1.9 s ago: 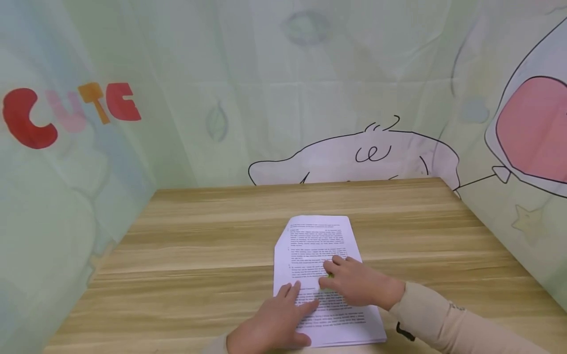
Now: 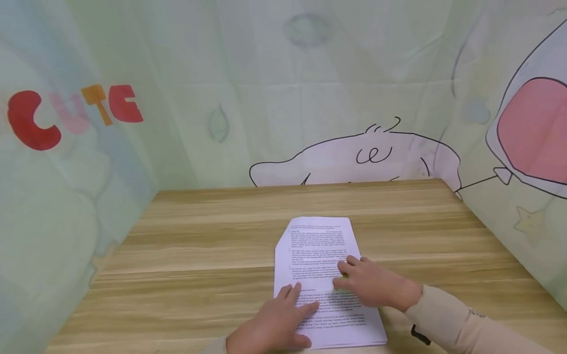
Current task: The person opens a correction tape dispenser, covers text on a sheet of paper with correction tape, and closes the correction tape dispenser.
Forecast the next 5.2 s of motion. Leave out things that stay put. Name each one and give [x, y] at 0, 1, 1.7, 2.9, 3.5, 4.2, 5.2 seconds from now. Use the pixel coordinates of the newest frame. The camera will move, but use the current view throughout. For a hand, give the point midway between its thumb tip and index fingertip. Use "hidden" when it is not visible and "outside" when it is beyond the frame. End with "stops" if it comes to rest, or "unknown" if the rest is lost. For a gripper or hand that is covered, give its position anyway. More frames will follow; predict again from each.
green correction tape dispenser: [346, 281] [356, 280] [363, 279] [369, 276] [346, 272] [339, 279] [334, 272]
left hand: [307, 322] [307, 321] [307, 321] [306, 321] [311, 281] [316, 270] [313, 269]
right hand: [334, 283] [344, 282] [349, 281] [359, 270] [331, 264] [319, 267] [318, 268]

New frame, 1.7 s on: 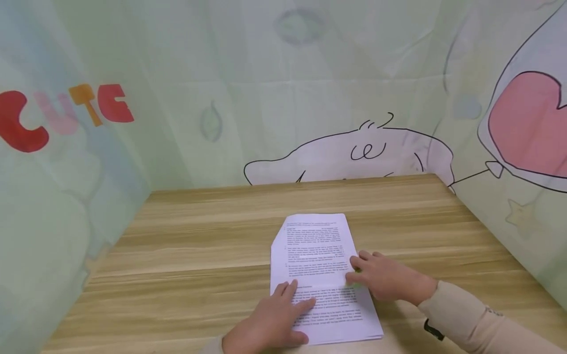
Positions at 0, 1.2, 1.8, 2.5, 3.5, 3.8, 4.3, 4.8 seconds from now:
green correction tape dispenser: [359, 275] [365, 272] [342, 268] [336, 276] [331, 269] stops
left hand: [304, 318] [303, 318] [307, 279] [313, 268] [309, 266] [308, 266] [306, 264] [304, 264]
right hand: [346, 277] [355, 266] [328, 261] [316, 264] stops

